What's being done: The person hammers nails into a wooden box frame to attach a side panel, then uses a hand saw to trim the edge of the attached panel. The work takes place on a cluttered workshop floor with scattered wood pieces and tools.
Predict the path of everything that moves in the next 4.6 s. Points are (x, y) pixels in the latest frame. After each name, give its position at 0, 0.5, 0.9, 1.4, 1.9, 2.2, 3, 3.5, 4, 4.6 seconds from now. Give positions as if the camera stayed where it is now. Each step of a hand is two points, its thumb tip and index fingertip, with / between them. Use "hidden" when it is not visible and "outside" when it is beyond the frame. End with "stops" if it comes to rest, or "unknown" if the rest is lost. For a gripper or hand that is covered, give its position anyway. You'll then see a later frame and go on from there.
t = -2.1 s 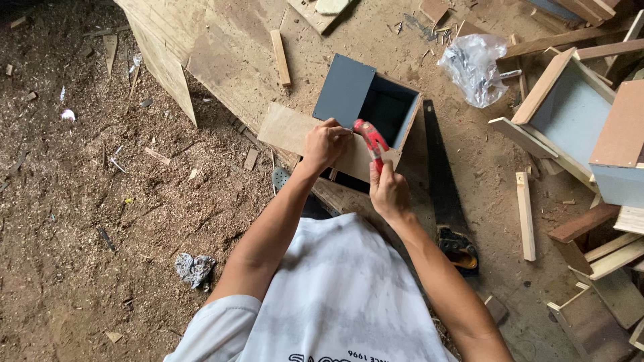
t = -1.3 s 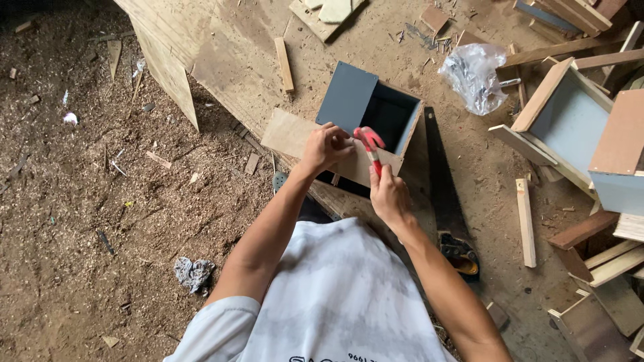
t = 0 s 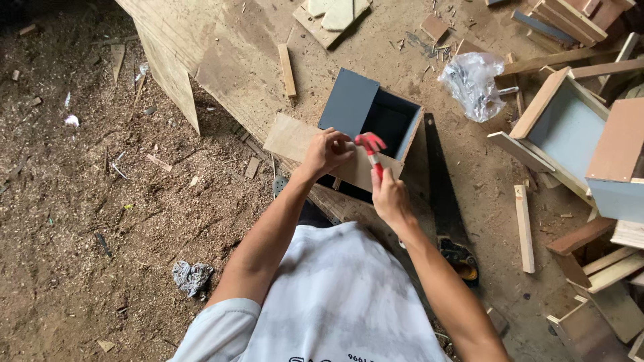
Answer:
red claw hammer: (375, 161) (375, 163) (380, 168) (369, 161) (377, 168) (377, 169) (367, 159) (363, 161) (393, 140) (398, 126)
left hand: (352, 153)/(349, 140) (352, 160)/(344, 131) (352, 161)/(344, 132) (353, 164)/(345, 131) (355, 162)/(341, 131) (340, 143)/(339, 133) (316, 138)/(324, 142) (316, 125)/(326, 135) (377, 86)/(375, 84) (388, 62)/(383, 60)
right hand: (375, 171)/(376, 181) (372, 172)/(378, 174) (376, 175)/(382, 163) (369, 173)/(374, 180) (374, 173)/(375, 174) (373, 177)/(379, 174) (367, 170)/(373, 177) (362, 164)/(364, 176) (380, 141)/(380, 153) (385, 128)/(386, 138)

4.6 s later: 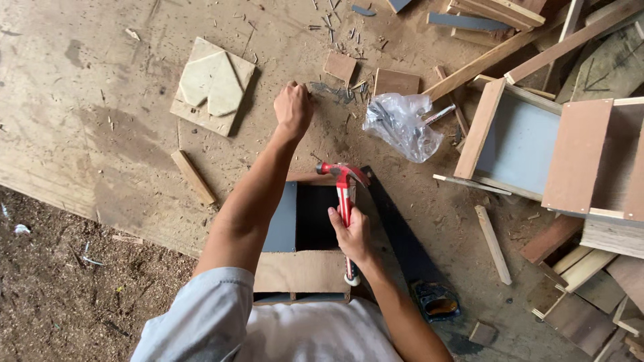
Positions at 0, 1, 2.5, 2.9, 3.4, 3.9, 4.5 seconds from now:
red claw hammer: (344, 199) (349, 220) (351, 230) (350, 228) (350, 227) (348, 227) (347, 238)
small metal nail: hidden (287, 196) (297, 205) (302, 236) (308, 250) (306, 258) (305, 257)
left hand: (308, 98)/(301, 97) (291, 199)/(289, 200) (302, 210)/(298, 210) (300, 233)/(300, 235) (308, 250)/(310, 247) (308, 260)/(307, 255) (306, 259)/(305, 254)
right hand: (331, 209)/(337, 214) (336, 235)/(341, 238) (341, 244)/(347, 244) (339, 242)/(346, 242) (339, 241)/(345, 242) (337, 242)/(345, 243) (340, 255)/(349, 256)

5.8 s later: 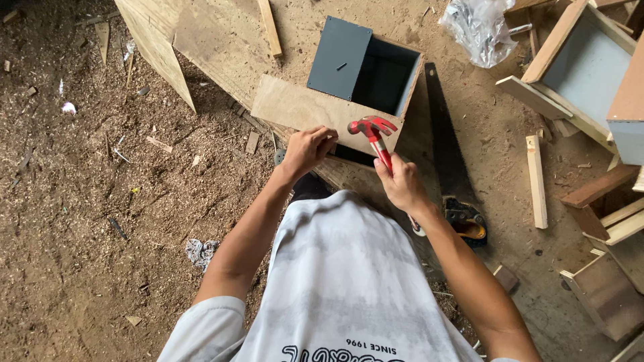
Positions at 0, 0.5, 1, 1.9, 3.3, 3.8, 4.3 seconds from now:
red claw hammer: (380, 148) (367, 158) (364, 164) (369, 162) (367, 158) (366, 160) (363, 155)
right hand: (377, 160)/(383, 168) (366, 168)/(376, 173) stops

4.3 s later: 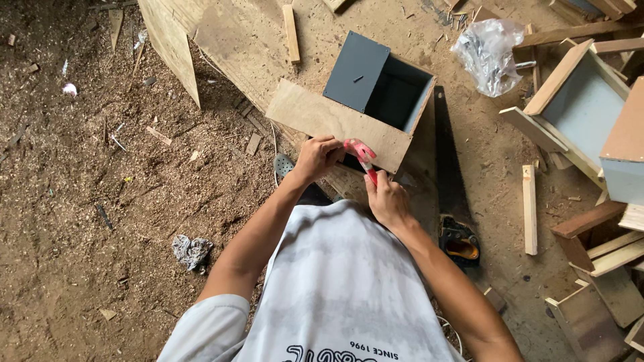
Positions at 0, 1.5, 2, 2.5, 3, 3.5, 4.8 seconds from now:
red claw hammer: (367, 166) (381, 148) (377, 143) (374, 146) (385, 143) (389, 147) (389, 155)
wooden box with gray and plywood panels: (371, 108) (366, 84) stops
small metal nail: (343, 145) (353, 127) (353, 127) (353, 127) (353, 127) (353, 127) hidden
left hand: (343, 150)/(344, 147) (349, 147)/(356, 116) (343, 153)/(352, 127) (343, 153)/(349, 128) (348, 154)/(349, 127) (347, 153)/(348, 127) (349, 155)/(342, 123)
right hand: (367, 181)/(376, 185) (377, 162)/(384, 169) (374, 154)/(383, 160) (373, 157)/(383, 164) (380, 156)/(385, 154) (383, 163)/(388, 154) (379, 166)/(384, 155)

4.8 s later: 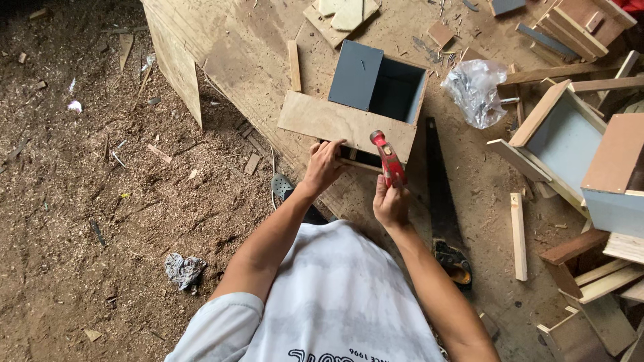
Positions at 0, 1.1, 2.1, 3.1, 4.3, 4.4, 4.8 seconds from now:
red claw hammer: (389, 168) (378, 160) (378, 134) (375, 131) (374, 125) stops
small metal nail: (363, 64) (363, 64) (363, 64) (353, 72) (334, 106) stops
left hand: (349, 169)/(344, 140) (348, 172)/(344, 144) (342, 118)/(339, 111) (352, 79)/(351, 78) (332, 117)/(331, 111) stops
right hand: (381, 178)/(385, 168) (372, 171)/(377, 177) (372, 140)/(370, 153) (371, 137)/(370, 153) (368, 132)/(365, 144) stops

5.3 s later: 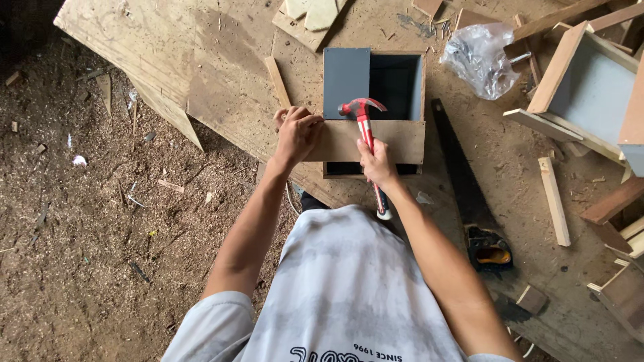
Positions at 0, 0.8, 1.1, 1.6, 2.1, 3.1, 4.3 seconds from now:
red claw hammer: (365, 131) (350, 136) (340, 139) (344, 139) stops
left hand: (320, 124)/(323, 121) (323, 124)/(323, 121) (322, 125)/(321, 123) (322, 125)/(322, 122) (322, 124)/(321, 122) (325, 145)/(310, 108) (328, 162)/(301, 115)
right hand: (359, 141)/(362, 152) (349, 149)/(357, 157) (341, 151)/(351, 159) stops

